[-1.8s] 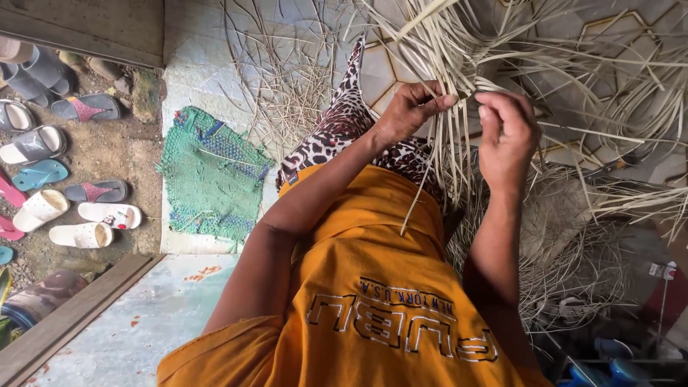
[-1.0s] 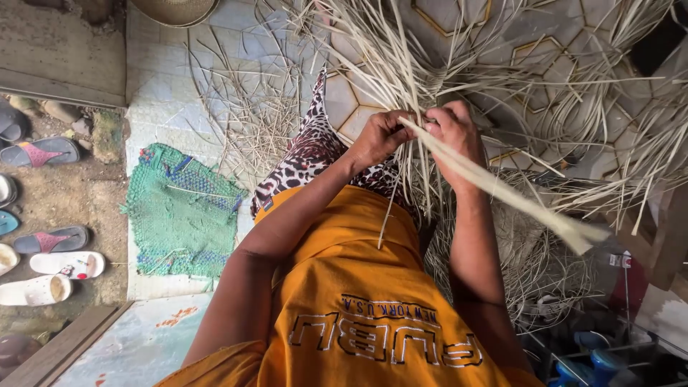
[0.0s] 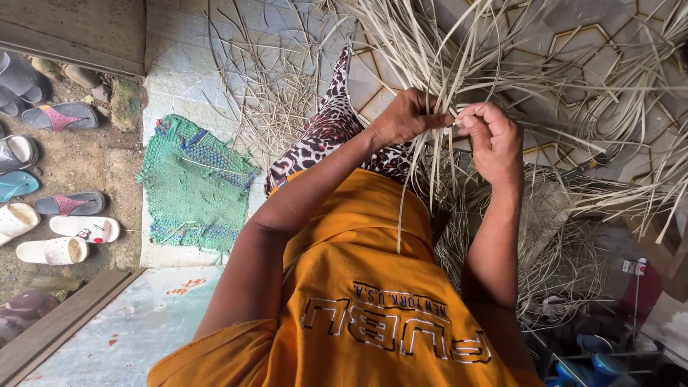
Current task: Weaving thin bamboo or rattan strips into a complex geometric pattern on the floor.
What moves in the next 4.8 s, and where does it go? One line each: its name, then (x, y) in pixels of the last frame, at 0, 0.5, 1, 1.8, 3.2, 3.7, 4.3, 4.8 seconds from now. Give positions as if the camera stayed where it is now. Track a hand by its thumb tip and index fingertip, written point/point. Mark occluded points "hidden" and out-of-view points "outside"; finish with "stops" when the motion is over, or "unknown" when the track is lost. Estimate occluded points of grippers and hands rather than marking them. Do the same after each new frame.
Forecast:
partly woven straw piece with loose strips: (447, 88) (449, 93) (447, 96) (442, 103) (459, 108) (457, 105) (457, 104) (452, 100)
left hand: (450, 120)/(430, 129) (445, 133)/(431, 132) (429, 133)/(428, 131) (438, 138)/(442, 140) (450, 141)/(454, 141) (444, 138)/(450, 140) stops
right hand: (469, 115)/(460, 118) (393, 152)/(387, 151) (481, 117)/(474, 111) (449, 125)/(447, 119) (455, 141)/(451, 144) (459, 127)/(460, 125) (453, 146)/(449, 149) (463, 128)/(456, 129)

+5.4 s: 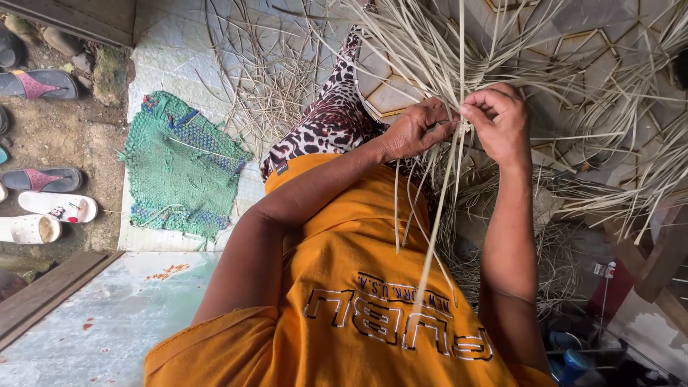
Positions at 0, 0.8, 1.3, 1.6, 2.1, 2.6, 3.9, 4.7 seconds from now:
left hand: (454, 126)/(450, 131) (456, 117)/(453, 123) (450, 123)/(447, 124) (442, 111)/(442, 114) (445, 110)/(440, 112) (448, 115)/(440, 122) (441, 113)/(436, 118) (454, 107)/(431, 117)
right hand: (462, 106)/(467, 102) (465, 124)/(462, 125) (454, 102)/(461, 102) (451, 123)/(451, 127) (464, 125)/(458, 116) (457, 104)/(456, 105) (452, 114)/(455, 118) (432, 151)/(423, 165)

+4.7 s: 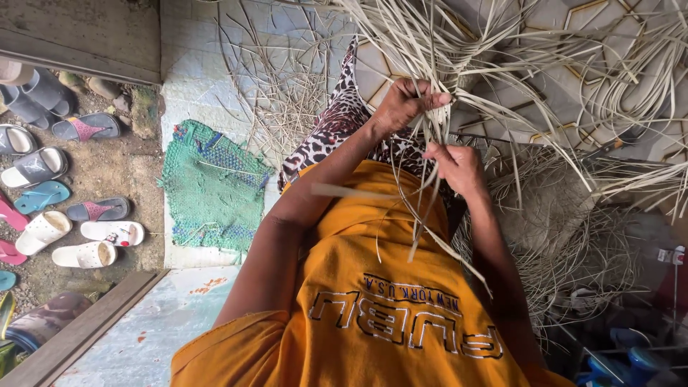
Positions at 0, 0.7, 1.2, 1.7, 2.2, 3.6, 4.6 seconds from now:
partly woven straw piece with loose strips: (447, 75) (458, 78) (457, 82) (466, 70) (458, 63) (457, 55) (450, 59)
left hand: (448, 100)/(427, 113) (458, 94)/(442, 114) (427, 115)/(435, 115) (449, 113)/(446, 107) (444, 110)/(432, 110) (444, 92)/(439, 95) (451, 100)/(440, 108)
right hand: (434, 147)/(428, 161) (434, 130)/(451, 155) (447, 129)/(447, 136) (451, 125)/(450, 134) (443, 125)/(441, 130) (482, 94)/(477, 89) (449, 94)/(445, 93)

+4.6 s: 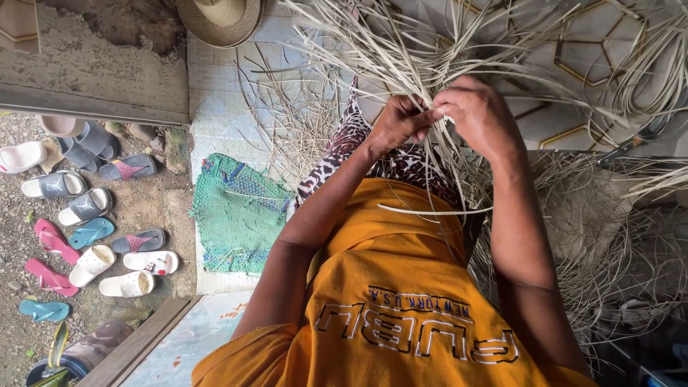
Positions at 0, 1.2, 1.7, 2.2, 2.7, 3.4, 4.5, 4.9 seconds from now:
partly woven straw piece with loose strips: (436, 77) (442, 90) (441, 90) (443, 87) (446, 89) (460, 89) (456, 83) (453, 81)
left hand: (441, 115)/(431, 123) (428, 129)/(436, 121) (424, 127)/(434, 119) (427, 122)/(434, 111) (431, 131)/(430, 115) (439, 125)/(444, 123) (455, 124)/(452, 129) (437, 118)/(434, 121)
right hand: (441, 109)/(437, 109) (426, 150)/(426, 145) (435, 148)/(438, 158) (429, 148)/(427, 128) (467, 136)/(457, 124) (433, 132)/(424, 132) (414, 132)/(415, 134) (410, 132)/(410, 131)

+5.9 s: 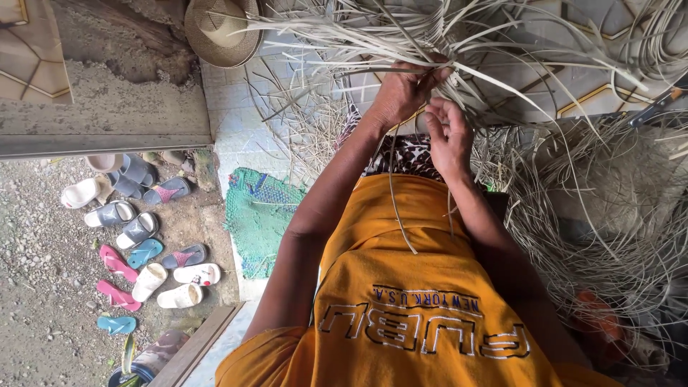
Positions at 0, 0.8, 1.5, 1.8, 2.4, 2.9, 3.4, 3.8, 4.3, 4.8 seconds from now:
partly woven straw piece with loose strips: (447, 54) (451, 47) (450, 49) (441, 56) (434, 64) (435, 60) (434, 64) (434, 62) (414, 70) (395, 76)
left hand: (448, 73)/(450, 63) (453, 66)/(446, 73) (451, 75)/(446, 86) (435, 88)/(433, 95) (429, 102)/(427, 104) (432, 95)/(432, 96) (430, 107)/(432, 104) (430, 111)/(432, 104) (404, 111)/(397, 99) (395, 113)/(391, 106)
right hand: (426, 115)/(432, 103) (430, 100)/(434, 93) (427, 104)/(430, 97) (414, 111)/(411, 118) (403, 120)/(397, 123) (416, 116)/(414, 132) (397, 119)/(401, 121) (402, 119)/(403, 121) (446, 124)/(446, 116) (417, 104)/(421, 87)

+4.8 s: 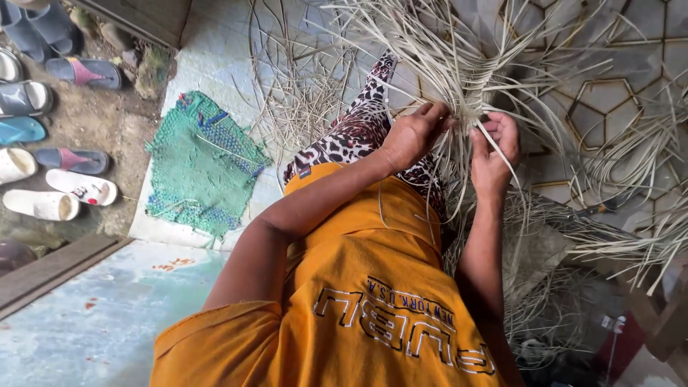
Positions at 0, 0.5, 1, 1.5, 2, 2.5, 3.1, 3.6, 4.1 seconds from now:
partly woven straw piece with loose strips: (473, 90) (471, 92) (472, 93) (477, 90) (473, 88) (469, 82) (478, 81) stops
left hand: (452, 123)/(448, 114) (450, 128)/(445, 143) (453, 131)/(453, 133) (462, 121)/(465, 126) (458, 119)/(456, 131) (452, 112)/(443, 126) (462, 117)/(465, 125) (471, 116)/(472, 122) (467, 121)/(469, 123)
right hand: (475, 127)/(492, 114) (479, 119)/(479, 119) (474, 115)/(483, 115) (476, 119)/(484, 113) (477, 103)/(484, 106) (488, 117)/(483, 118) (472, 114)/(473, 113) (479, 129)/(478, 123) (475, 104)/(479, 102)

